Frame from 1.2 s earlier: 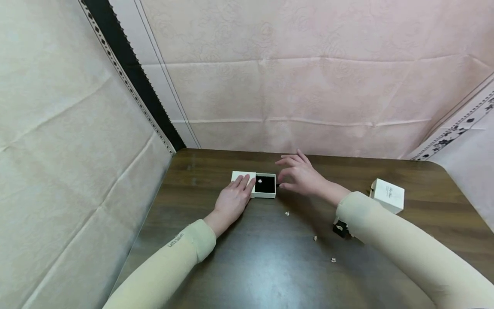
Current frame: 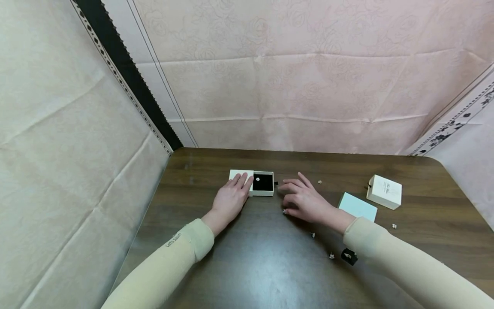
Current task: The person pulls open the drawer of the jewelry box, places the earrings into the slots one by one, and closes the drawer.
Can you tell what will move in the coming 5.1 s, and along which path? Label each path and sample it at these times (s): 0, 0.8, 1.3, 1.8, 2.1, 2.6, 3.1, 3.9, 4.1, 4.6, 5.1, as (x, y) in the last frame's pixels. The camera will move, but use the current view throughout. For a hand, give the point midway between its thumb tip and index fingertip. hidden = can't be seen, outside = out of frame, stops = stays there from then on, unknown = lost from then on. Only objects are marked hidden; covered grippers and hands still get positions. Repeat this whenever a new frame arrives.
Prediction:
small flower stud earring: (284, 210) hidden hidden hidden hidden (268, 180) (266, 180) stops
right hand: (284, 209) (286, 209) (289, 207) (287, 194) (280, 186) (268, 180) (265, 179) (264, 179) stops

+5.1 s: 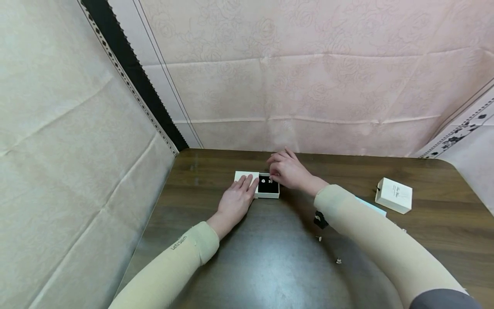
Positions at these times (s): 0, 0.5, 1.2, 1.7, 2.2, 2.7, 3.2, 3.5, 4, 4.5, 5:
white jewelry box with drawer: (257, 185) (257, 185) (257, 185) (257, 186) (255, 185) (253, 185) (251, 184) (249, 183) stops
right hand: (270, 177) (282, 179) (281, 187) (280, 188) (277, 187) (272, 186) (270, 185) (267, 185) (262, 184) (261, 184) (276, 184)

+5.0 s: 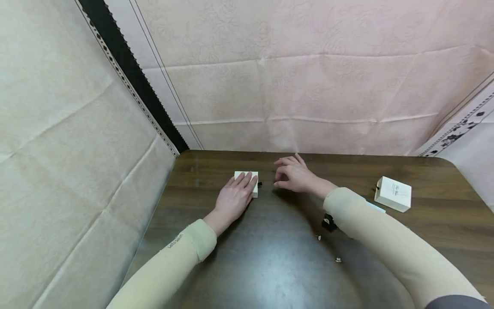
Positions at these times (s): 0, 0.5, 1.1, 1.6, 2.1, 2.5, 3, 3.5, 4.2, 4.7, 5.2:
light blue jewelry box with drawer: (374, 209) (374, 209) (374, 209) (374, 209) (374, 218) (374, 218) (370, 217) (356, 213) (332, 205) (326, 201) (325, 200)
left hand: (254, 186) (258, 184) (262, 192) (263, 198) (265, 204) (265, 206) (266, 207) (266, 211) (266, 217) (266, 222) (266, 223)
right hand: (275, 184) (301, 185) (331, 194) (351, 210) (357, 220) (357, 222) (355, 222) (341, 217) (323, 208) (319, 205) (314, 202)

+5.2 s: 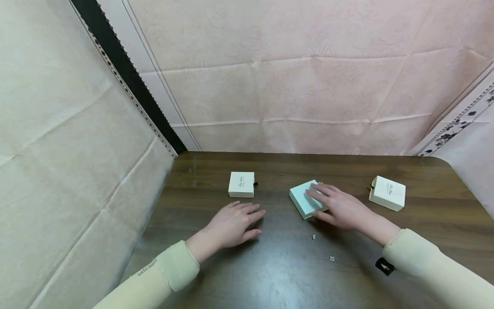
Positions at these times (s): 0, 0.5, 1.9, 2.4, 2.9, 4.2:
light blue jewelry box with drawer: (308, 198) (308, 198) (295, 190) (295, 187) stops
left hand: (261, 223) (263, 223) (263, 225) (264, 225) (266, 223) (287, 203)
right hand: (308, 202) (303, 203) (296, 195) (297, 192) (298, 190) (316, 180)

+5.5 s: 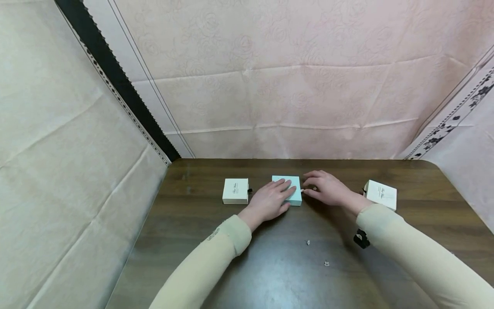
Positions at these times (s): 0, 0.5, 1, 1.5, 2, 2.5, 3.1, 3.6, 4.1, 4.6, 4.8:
light blue jewelry box with drawer: (286, 190) (287, 190) (286, 190) (286, 190) (287, 190) (291, 190) (294, 190) stops
right hand: (303, 189) (301, 190) (299, 190) (301, 192) (306, 192) (311, 192) (317, 192) (323, 192) stops

